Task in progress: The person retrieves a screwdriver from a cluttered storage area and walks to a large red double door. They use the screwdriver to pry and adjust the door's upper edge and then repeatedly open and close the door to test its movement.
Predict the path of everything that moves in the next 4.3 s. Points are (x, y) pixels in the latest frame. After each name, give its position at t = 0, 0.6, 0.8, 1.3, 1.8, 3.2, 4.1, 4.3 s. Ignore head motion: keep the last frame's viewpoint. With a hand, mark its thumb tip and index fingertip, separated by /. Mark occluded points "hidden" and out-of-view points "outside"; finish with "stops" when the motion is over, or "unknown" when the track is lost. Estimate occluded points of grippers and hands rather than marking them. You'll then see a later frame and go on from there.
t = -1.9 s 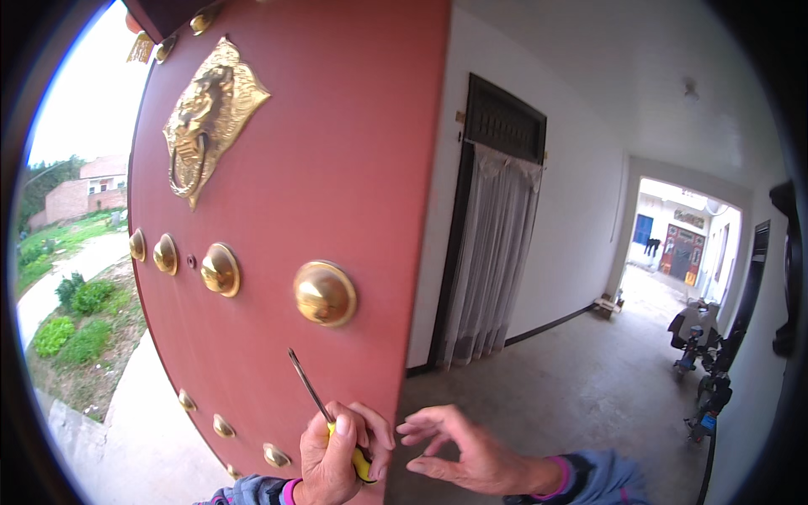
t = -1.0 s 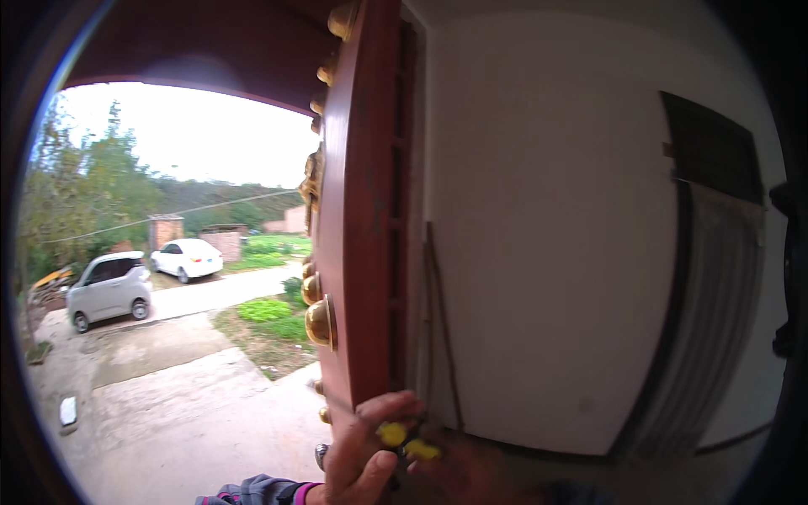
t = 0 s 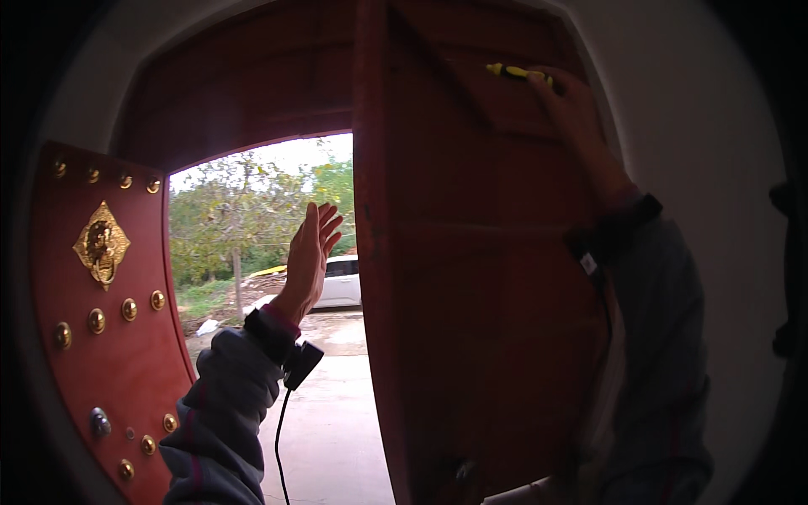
yellow and black screwdriver: (502, 71) (451, 47) (443, 45) (447, 46) (443, 47) (498, 123) (521, 400) (370, 495)
left hand: (308, 207)/(329, 206) (359, 214)/(354, 183) (383, 226)/(362, 188) (390, 232)/(367, 195) (387, 236)/(368, 197) (324, 275)/(333, 270) outside outside
right hand: (529, 75)/(532, 69) (473, 46)/(473, 40) (468, 44)/(468, 36) (469, 44)/(469, 36) (468, 44)/(465, 36) (515, 129)/(520, 127) (515, 425)/(502, 421) outside

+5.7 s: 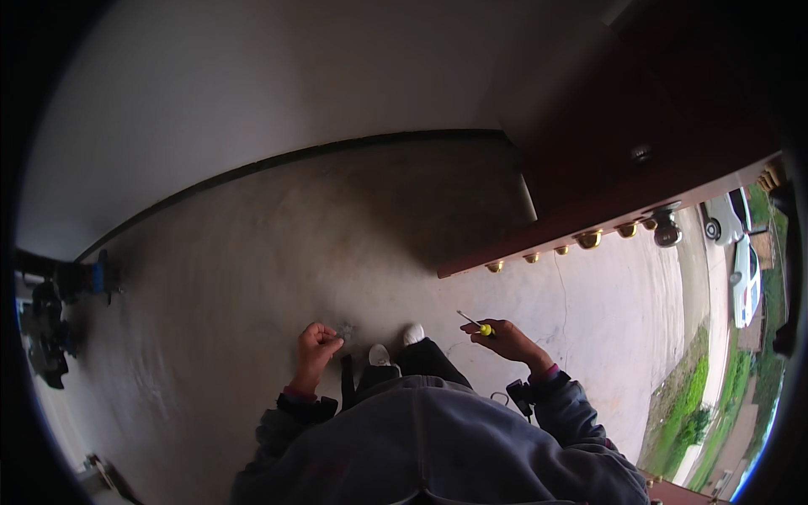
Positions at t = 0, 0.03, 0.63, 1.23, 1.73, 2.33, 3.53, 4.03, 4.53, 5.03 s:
yellow and black screwdriver: (484, 328) (482, 323) (447, 227) (425, 329) (318, 435) (289, 394) (504, 450) (579, 428) (640, 382) (671, 332)
left hand: (343, 349)/(340, 340) (341, 337)/(339, 327) (338, 214)/(345, 212) (369, 191)/(376, 194) (411, 295)/(416, 298) (493, 265)/(481, 254) (489, 279)/(483, 279) (570, 282)/(566, 283) (594, 282)/(590, 283) (617, 269)/(614, 268)
right hand: (474, 340)/(469, 331) (471, 332)/(466, 323) (441, 232)/(435, 225) (409, 326)/(410, 319) (307, 425)/(310, 419) (283, 380)/(289, 377) (496, 446)/(497, 440) (575, 424)/(570, 421) (637, 383)/(633, 380) (669, 334)/(666, 332)

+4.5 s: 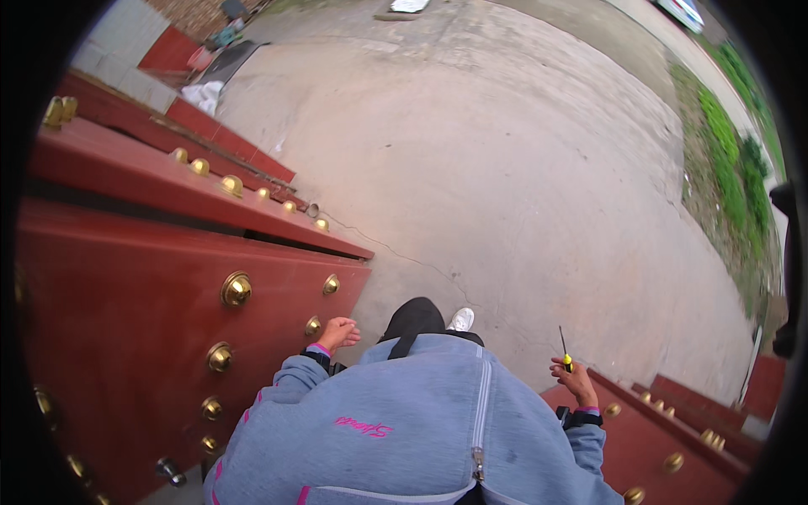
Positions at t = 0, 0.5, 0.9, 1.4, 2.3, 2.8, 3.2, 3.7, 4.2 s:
yellow and black screwdriver: (567, 359) (585, 213) (543, 105) (448, 74) (397, 87) (386, 92) (373, 93) (391, 100) (354, 58)
brass dome door stud: (312, 210) (312, 210) (312, 210) (312, 210) (312, 210) (312, 210) (316, 214) (312, 152) (276, 99)
left hand: (352, 326)/(354, 325) (393, 246)/(396, 244) (392, 210)/(393, 207) (365, 202)/(364, 196) (333, 193)/(331, 195) (336, 209)/(330, 209) (335, 216)/(326, 216) (319, 162)/(318, 169) (276, 111)/(279, 113)
right hand: (555, 369)/(552, 361) (583, 225)/(576, 223) (546, 115)/(542, 119) (452, 80)/(452, 85) (394, 92)/(404, 93) (380, 101)/(389, 107) (368, 103)/(378, 109) (387, 106)/(392, 112) (352, 64)/(358, 67)

